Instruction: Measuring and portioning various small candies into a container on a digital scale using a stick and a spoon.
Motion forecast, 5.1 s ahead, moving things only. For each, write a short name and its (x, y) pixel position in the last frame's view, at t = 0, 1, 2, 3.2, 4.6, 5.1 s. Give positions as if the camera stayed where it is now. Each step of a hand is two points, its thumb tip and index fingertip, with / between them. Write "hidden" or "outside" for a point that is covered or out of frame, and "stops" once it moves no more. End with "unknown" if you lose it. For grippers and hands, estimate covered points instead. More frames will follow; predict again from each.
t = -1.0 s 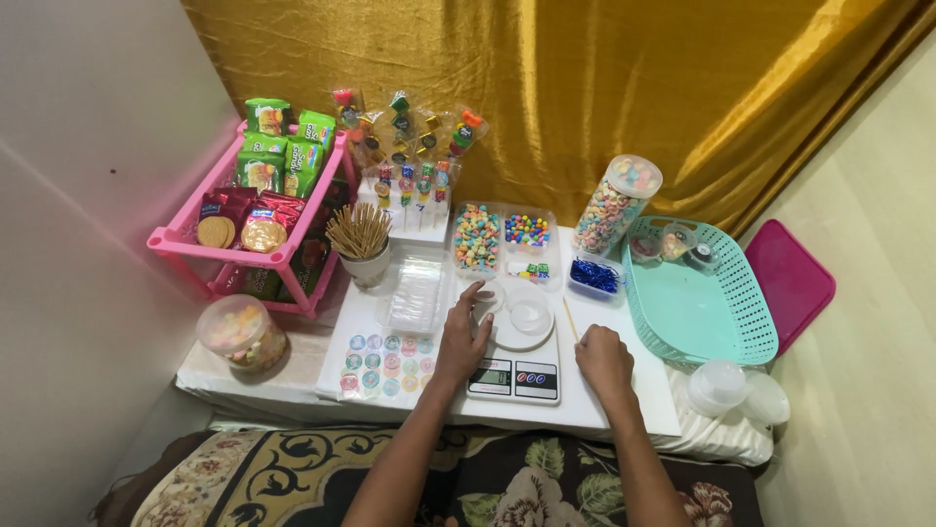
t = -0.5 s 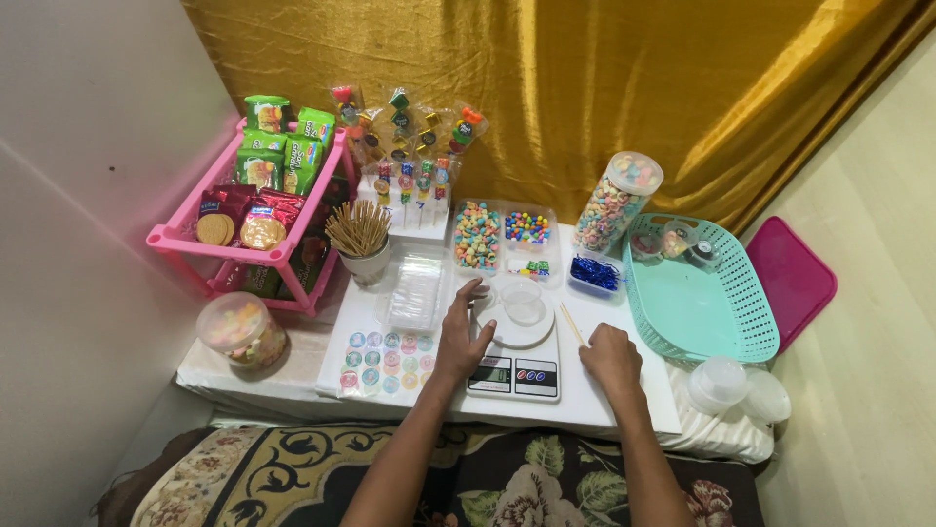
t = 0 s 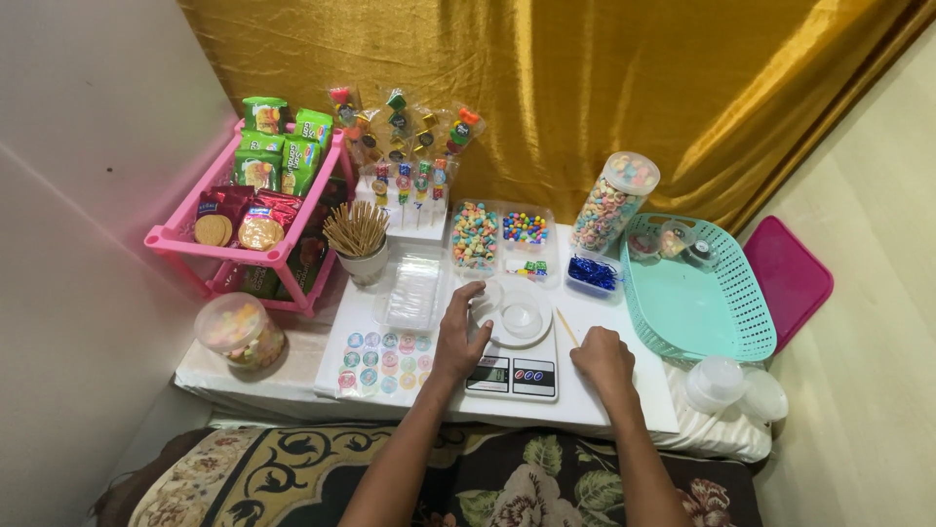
small wooden spoon: (567, 328) (567, 332) (593, 317) (587, 315) stops
right hand: (583, 354)/(588, 357) (585, 355)/(584, 359) (592, 321)/(592, 312) (583, 311)/(582, 305) (590, 309)/(581, 298) (588, 316)/(577, 308)

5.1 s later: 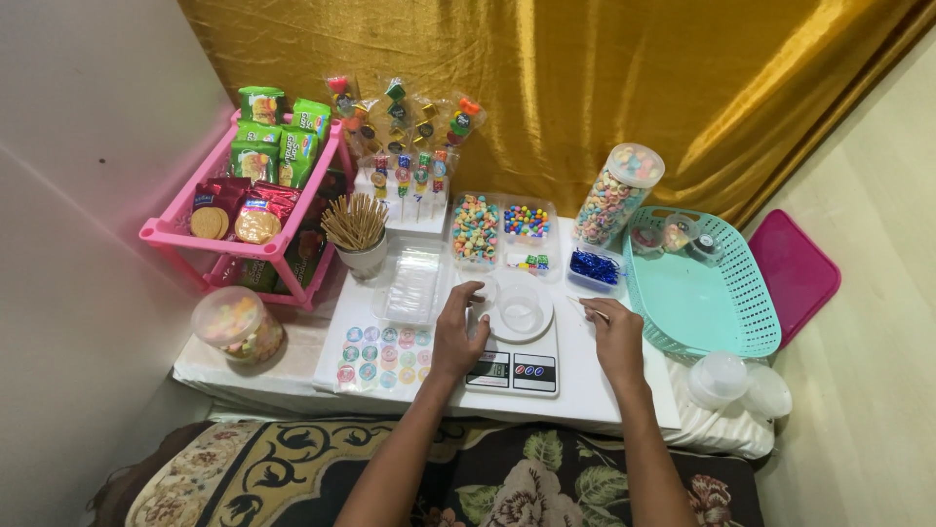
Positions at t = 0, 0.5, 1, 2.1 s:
small wooden spoon: (588, 307) (569, 269) (539, 231) (550, 307)
left hand: (486, 317)/(483, 285) (482, 310)/(483, 279) stops
right hand: (591, 310)/(579, 302) (560, 266)/(553, 257) (537, 234)/(528, 223) (560, 309)/(549, 306)

